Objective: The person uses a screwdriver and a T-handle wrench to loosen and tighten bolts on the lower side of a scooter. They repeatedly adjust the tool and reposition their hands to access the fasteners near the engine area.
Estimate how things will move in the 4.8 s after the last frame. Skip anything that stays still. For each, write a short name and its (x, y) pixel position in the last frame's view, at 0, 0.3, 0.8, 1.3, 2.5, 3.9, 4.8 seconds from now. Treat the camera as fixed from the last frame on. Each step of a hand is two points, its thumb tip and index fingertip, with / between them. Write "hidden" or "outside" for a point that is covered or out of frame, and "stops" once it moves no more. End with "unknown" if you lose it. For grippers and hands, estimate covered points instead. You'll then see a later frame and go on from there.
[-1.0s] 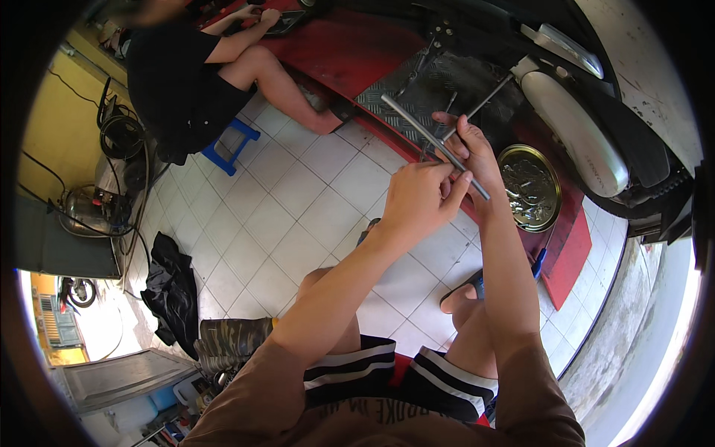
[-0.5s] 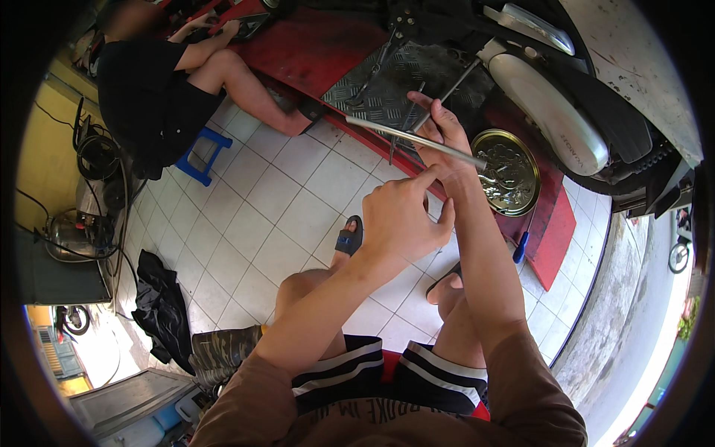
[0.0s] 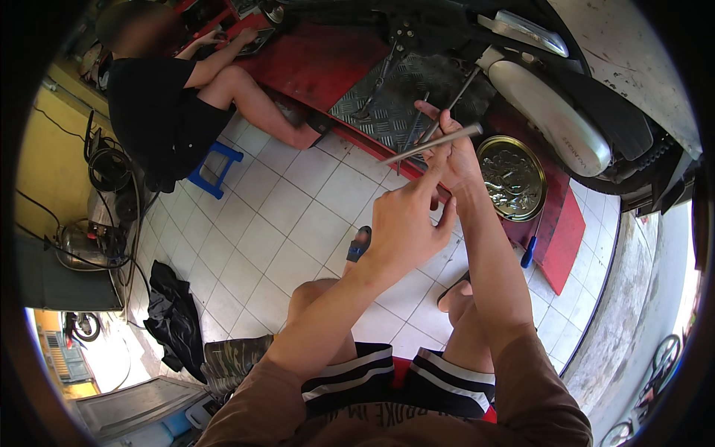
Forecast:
steel T-handle wrench: (427, 144) (422, 153) (420, 151) (435, 157) (457, 163) (505, 215) (491, 199)
left hand: (445, 201)/(433, 150) (450, 205)/(438, 152) (439, 186)/(424, 148) (422, 179)/(408, 146) (441, 164)/(446, 191) (489, 251)/(472, 244) (476, 220)/(462, 221)
right hand: (452, 108)/(417, 106) (454, 108)/(421, 107) (456, 106)/(425, 104) (464, 104)/(432, 102) (495, 66)/(485, 63) (519, 132)/(508, 126) (512, 121)/(506, 116)

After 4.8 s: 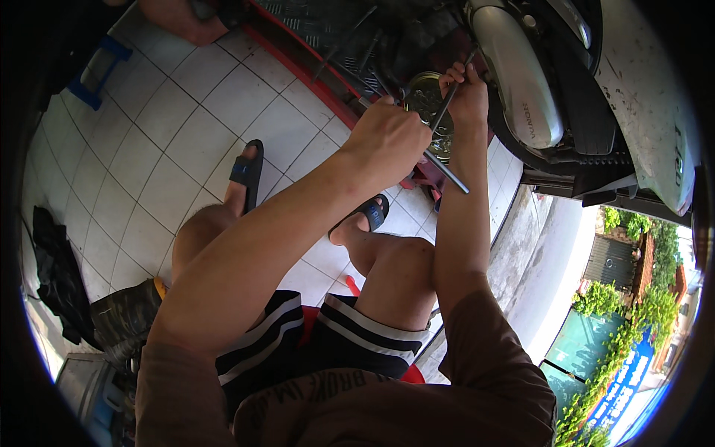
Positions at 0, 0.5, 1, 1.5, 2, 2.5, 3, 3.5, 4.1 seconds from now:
steel T-handle wrench: (429, 133) (421, 123) (427, 132) (427, 106) (389, 89) (378, 93) (374, 97) (381, 90) (394, 101)
left hand: (416, 153)/(398, 151) (420, 127)/(394, 123) (448, 126)/(409, 137) (436, 87)/(442, 122) (396, 150)/(395, 139) (380, 107)/(372, 79) (361, 87)/(371, 115) (375, 96)/(362, 70) (386, 98)/(380, 79)
right hand: (470, 64)/(465, 57) (471, 58)/(464, 48) (451, 96)/(427, 88) (446, 99)/(423, 96) (417, 63)/(395, 70) (407, 68)/(390, 77) (392, 79)/(375, 85) (407, 67)/(384, 74) (417, 71)/(394, 75)

